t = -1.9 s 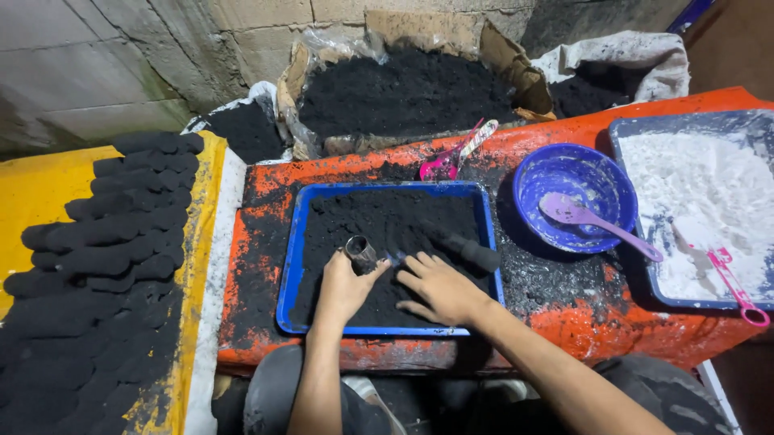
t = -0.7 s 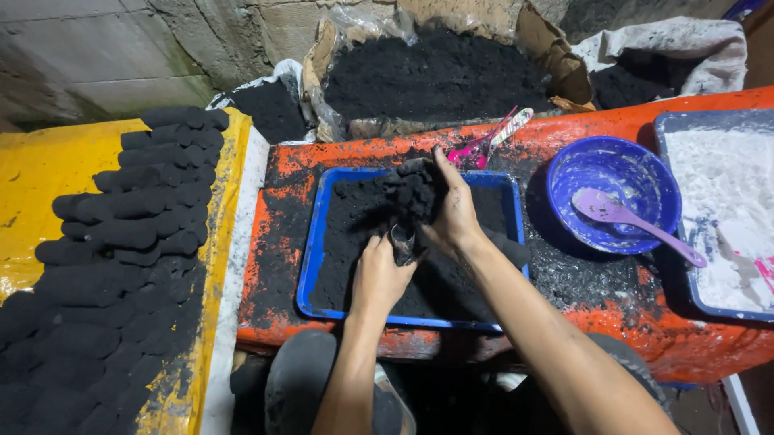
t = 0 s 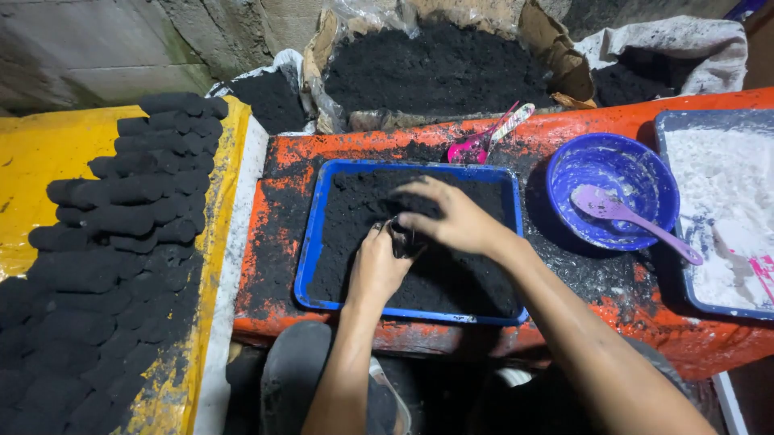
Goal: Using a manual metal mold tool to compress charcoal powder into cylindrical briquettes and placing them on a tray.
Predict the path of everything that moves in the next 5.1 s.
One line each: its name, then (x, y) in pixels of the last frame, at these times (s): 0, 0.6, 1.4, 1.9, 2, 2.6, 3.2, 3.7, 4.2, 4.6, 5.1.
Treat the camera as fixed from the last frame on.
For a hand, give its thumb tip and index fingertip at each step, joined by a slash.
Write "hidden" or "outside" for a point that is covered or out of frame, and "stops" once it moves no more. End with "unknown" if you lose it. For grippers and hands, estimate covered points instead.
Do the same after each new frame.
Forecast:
left hand: (413, 249)/(397, 230) (419, 239)/(402, 232) (422, 247)/(400, 231) (420, 259)/(401, 227) (418, 257)/(402, 228) (412, 255)/(398, 229) (414, 246)/(396, 231) (419, 255)/(400, 227) (396, 258)/(403, 231) (391, 256)/(401, 234) (407, 260)/(398, 247)
right hand: (397, 217)/(394, 196) (396, 305)/(412, 236) (437, 187)/(438, 186) (426, 160)/(409, 178) (416, 168)/(403, 184) (410, 245)/(404, 213) (450, 293)/(441, 260) (438, 260)/(423, 217) (432, 273)/(421, 254) (426, 260)/(423, 247) (440, 245)/(414, 224)

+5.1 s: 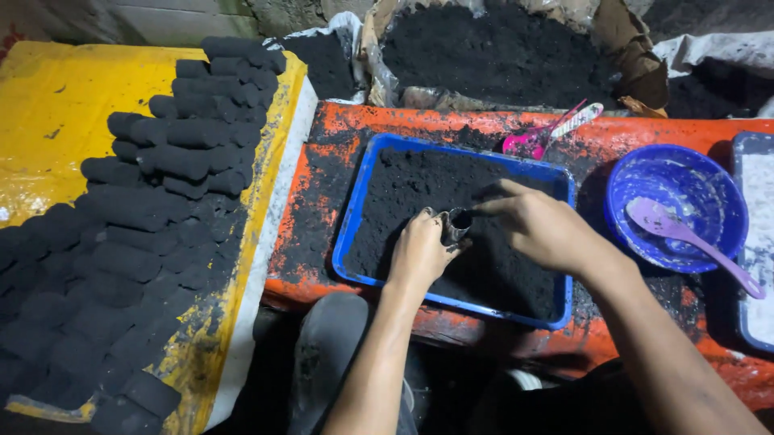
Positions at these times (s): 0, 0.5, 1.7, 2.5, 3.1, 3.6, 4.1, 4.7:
metal tube mold: (457, 226) (456, 228) (470, 232) (463, 233) (470, 234) (470, 235) (453, 231) (458, 235)
left hand: (456, 246)/(447, 232) (448, 244)/(449, 230) (451, 245)/(453, 225) (448, 243)/(452, 227) (450, 238)/(458, 226) (465, 250)/(467, 222) (463, 253)/(450, 231) (455, 251)/(453, 234)
right hand: (503, 235)/(475, 209) (465, 251)/(450, 217) (489, 251)/(479, 231) (482, 258)/(472, 231) (509, 245)/(493, 226) (498, 252)/(487, 234) (500, 255)/(471, 232) (483, 254)/(461, 237)

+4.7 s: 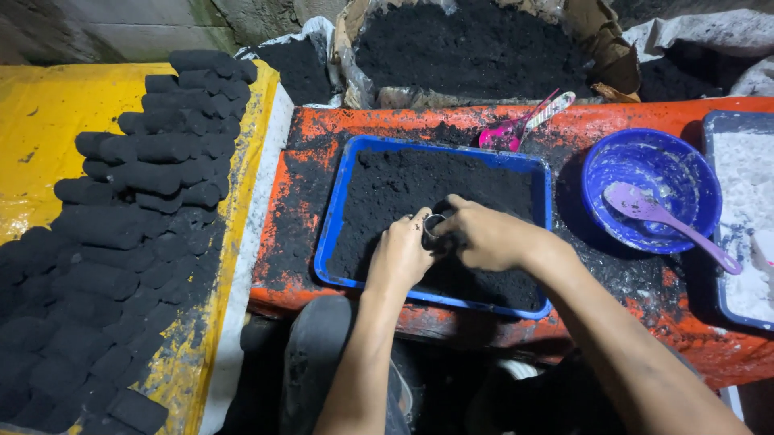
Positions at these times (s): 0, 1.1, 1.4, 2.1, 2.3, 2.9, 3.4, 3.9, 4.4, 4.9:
metal tube mold: (434, 231) (433, 230) (433, 233) (434, 234) (431, 237) (438, 240) (433, 248) (434, 249) (436, 240) (439, 239)
black plunger rod: hidden (531, 227) (531, 216) (531, 192) (526, 226) (484, 223) (447, 233) (439, 236) (428, 226) (436, 231)
left hand: (432, 247)/(429, 231) (430, 249)/(432, 220) (443, 248)/(431, 224) (450, 253)/(432, 236) (447, 254)/(429, 237) (438, 258)/(427, 249) (433, 257)/(429, 243) (458, 250)/(440, 250) (452, 245)/(450, 243) (453, 239)/(449, 246)
right hand: (458, 249)/(437, 233) (457, 248)/(447, 239) (490, 212)/(490, 193) (565, 199)/(549, 190) (545, 233)/(532, 219) (515, 234)/(502, 191) (459, 230)/(481, 222) (441, 244)/(477, 239) (442, 224)/(453, 216) (447, 235)/(459, 226)

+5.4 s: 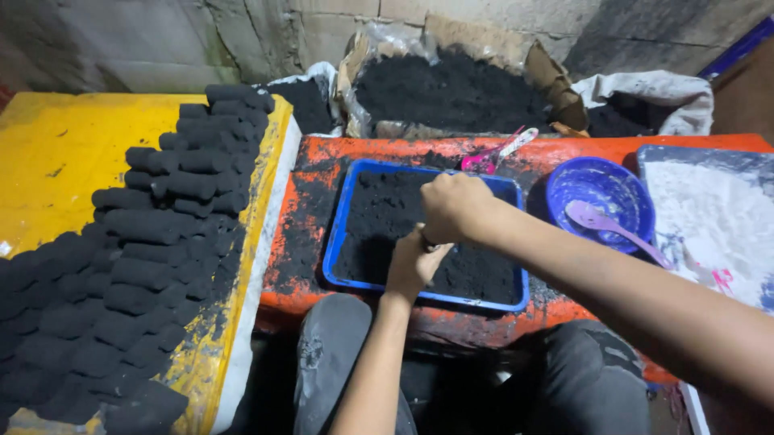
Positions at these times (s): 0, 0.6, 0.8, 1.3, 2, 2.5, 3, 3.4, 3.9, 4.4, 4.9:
metal tube mold: (429, 243) (455, 249) (452, 254) (430, 251) (440, 257) (445, 258) (499, 241) (492, 242) (497, 244) (490, 248) (494, 252)
black plunger rod: (459, 254) (494, 288) (483, 305) (456, 306) (461, 302) (464, 299) (519, 278) (517, 278) (521, 280) stops
cylindrical charcoal briquette: hidden hidden hidden hidden (439, 214) (433, 235) (433, 235) (429, 245) (432, 246) (314, 221) (111, 271)
left hand: (440, 242)/(431, 237) (434, 229)/(434, 219) (435, 229)/(435, 225) (443, 228)/(435, 238) (455, 236)/(445, 246) (459, 237)/(451, 247) (412, 240)/(396, 213) (422, 260)/(419, 217) (426, 261)/(417, 225) (317, 235)/(292, 177) (141, 274)/(63, 219)
right hand: (434, 220)/(438, 210) (508, 301)/(517, 310) (485, 322)/(491, 315) (449, 325)/(461, 317) (448, 303)/(473, 280) (450, 300)/(473, 276) (510, 274)/(519, 267) (511, 273)/(518, 267) (513, 273)/(519, 268) (507, 273)/(516, 269) (510, 280)/(516, 277)

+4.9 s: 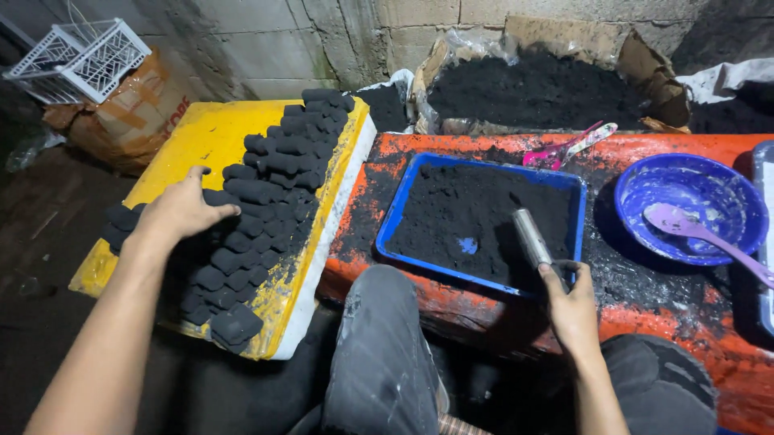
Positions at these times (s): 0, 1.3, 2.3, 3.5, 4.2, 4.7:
metal tube mold: (532, 239) (509, 230) (482, 230) (460, 211) (432, 189) (425, 187)
black plunger rod: (556, 275) (534, 270) (555, 232) (512, 190) (570, 185) (534, 195)
left hand: (239, 211)/(202, 169) (511, 224)/(490, 192) (481, 207)/(469, 212) (457, 223)/(456, 216) (459, 191)/(446, 189) (452, 184)/(448, 183)
right hand: (545, 267)/(555, 267) (520, 270)/(535, 259) (565, 237)/(596, 236) (540, 201)/(554, 198) (583, 204)/(612, 185) (482, 265)/(501, 217)

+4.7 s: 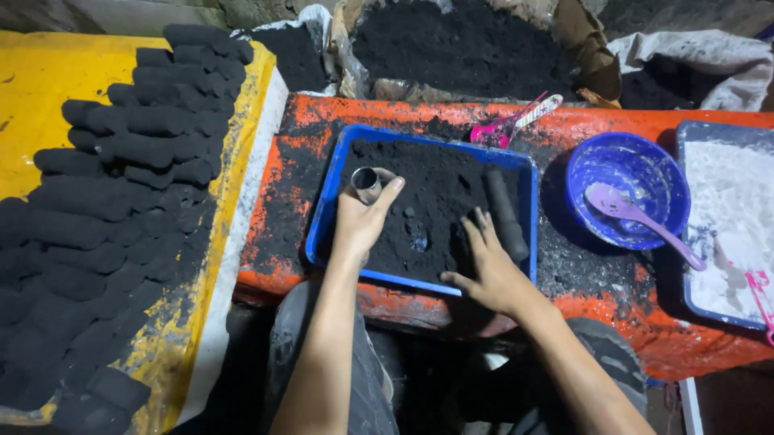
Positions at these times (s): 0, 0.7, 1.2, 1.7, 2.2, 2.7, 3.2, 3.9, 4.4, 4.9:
left hand: (402, 181)/(395, 178) (406, 178)/(401, 177) (406, 176)/(399, 177) (409, 179)/(401, 180) (402, 167)/(398, 170) (395, 167)/(390, 172) (397, 169)/(391, 174) (408, 171)/(400, 177) stops
right hand: (441, 277)/(459, 216) (427, 237)/(412, 198) (451, 190)/(454, 195) (465, 185)/(473, 181) (382, 244)/(389, 198) (440, 190)/(443, 186) (464, 171)/(463, 197) (436, 281)/(430, 200) (419, 207)/(413, 179) (452, 165)/(453, 179)

